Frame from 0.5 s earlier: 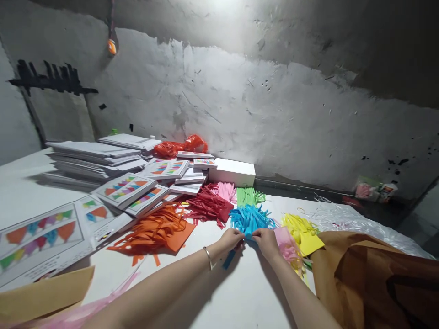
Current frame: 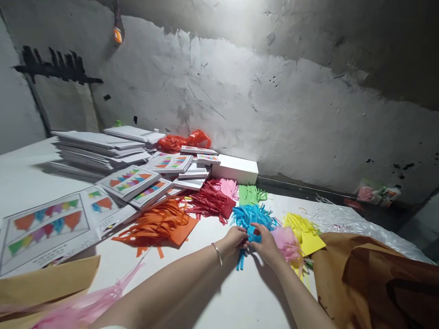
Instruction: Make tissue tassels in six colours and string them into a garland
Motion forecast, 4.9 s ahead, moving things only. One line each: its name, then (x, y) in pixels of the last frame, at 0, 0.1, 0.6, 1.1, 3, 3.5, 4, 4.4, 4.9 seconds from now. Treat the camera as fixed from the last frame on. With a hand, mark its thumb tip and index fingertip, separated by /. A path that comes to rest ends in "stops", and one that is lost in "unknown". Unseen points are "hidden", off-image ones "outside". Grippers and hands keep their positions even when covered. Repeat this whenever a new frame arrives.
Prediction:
stack of blue fringed tissue sheets: (252, 222) (252, 221) (254, 223) (254, 223) (249, 214) (261, 192) (271, 227) stops
blue fringed tissue tassel: hidden hidden hidden hidden (275, 239) (275, 279) outside outside outside
left hand: (252, 228)/(252, 229) (251, 228)/(251, 228) (251, 230)/(250, 231) (252, 232)/(252, 233) (243, 200)/(242, 198) (265, 182)/(263, 179) (296, 305)/(294, 283) outside unknown
right hand: (251, 239)/(249, 226) (254, 243)/(246, 224) (256, 243)/(249, 239) (251, 233)/(254, 232) (296, 255)/(286, 260) unknown

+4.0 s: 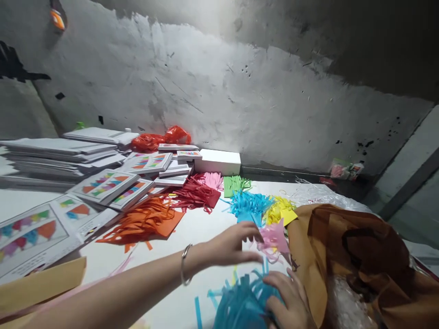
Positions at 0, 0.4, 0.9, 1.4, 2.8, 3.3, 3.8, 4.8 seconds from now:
blue fringed tissue tassel: (246, 304) outside outside outside outside outside outside outside
left hand: (261, 262)/(262, 248) (231, 321)/outside outside outside outside outside outside outside
right hand: (274, 303)/(263, 303) outside outside outside outside outside outside outside

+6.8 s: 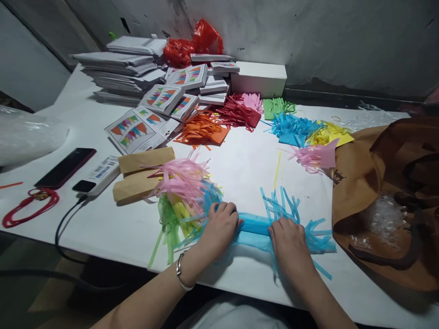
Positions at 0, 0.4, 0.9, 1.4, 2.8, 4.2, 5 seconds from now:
blue fringed tissue tassel: (255, 224) (259, 227) (254, 227) (254, 228) (249, 234) (253, 233) (338, 230)
left hand: (241, 220)/(237, 222) (244, 214)/(237, 219) (243, 214)/(237, 219) (246, 226)/(247, 230) (242, 233)/(245, 235) (246, 236)/(246, 239) (247, 238)/(256, 224)
right hand: (272, 225)/(272, 235) (279, 228)/(281, 233) (276, 237)/(265, 227) (259, 232)/(253, 232) (256, 238)/(252, 243) (265, 233)/(257, 236) (404, 254)/(393, 245)

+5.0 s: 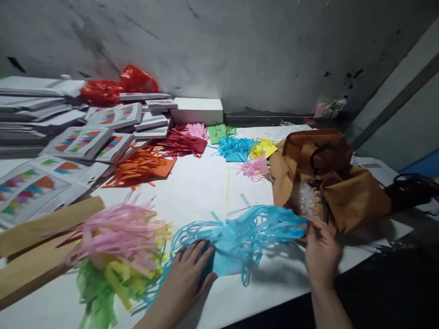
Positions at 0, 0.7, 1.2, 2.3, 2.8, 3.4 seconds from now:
blue fringed tissue tassel: (274, 225) (310, 293) (310, 292) (302, 284) (286, 289) (272, 297)
small clear elastic band: hidden hidden hidden (312, 223) (281, 261) (261, 274)
left hand: (209, 269)/(215, 249) (337, 298)/(317, 296) (334, 283)/(329, 286) (312, 218)/(308, 227) (285, 253)/(276, 265) (258, 266)/(256, 280)
right hand: (310, 225)/(305, 221) (345, 293)/(330, 287) (327, 286)/(325, 272) (329, 274)/(316, 276) (289, 272)/(282, 282) (263, 280)/(260, 293)

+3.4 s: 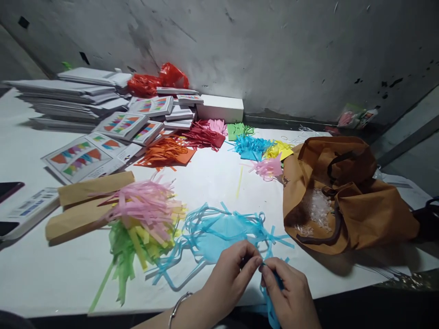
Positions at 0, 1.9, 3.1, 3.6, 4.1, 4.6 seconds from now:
blue fringed tissue tassel: (269, 289) (186, 234) (119, 204) stops
left hand: (260, 255)/(257, 268) (119, 221)/(126, 221) (214, 249)/(213, 234) (209, 255)/(216, 243) (206, 261)/(215, 262) (207, 235)/(204, 244)
right hand: (264, 268)/(259, 280) (235, 254)/(235, 234) (227, 245)/(230, 227) (227, 245)/(237, 225) (234, 258)/(223, 252) (235, 229)/(236, 238)

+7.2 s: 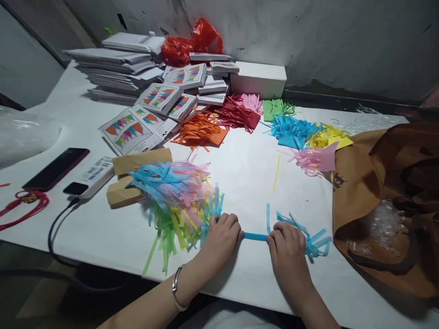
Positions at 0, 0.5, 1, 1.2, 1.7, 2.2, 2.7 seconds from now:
blue fringed tissue tassel: (255, 237) (251, 235) (256, 243) (256, 242) (256, 241) (265, 255) (345, 328)
left hand: (240, 230)/(239, 234) (244, 234)/(246, 238) (245, 238)/(244, 242) (244, 234)/(244, 239) (247, 240)/(244, 249) (265, 255)/(264, 260) (363, 311)/(333, 308)
right hand: (272, 237)/(270, 242) (258, 237)/(254, 243) (271, 247)/(264, 252) (273, 245)/(266, 249) (265, 247)/(258, 252) (269, 258)/(264, 258) (358, 323)/(361, 311)

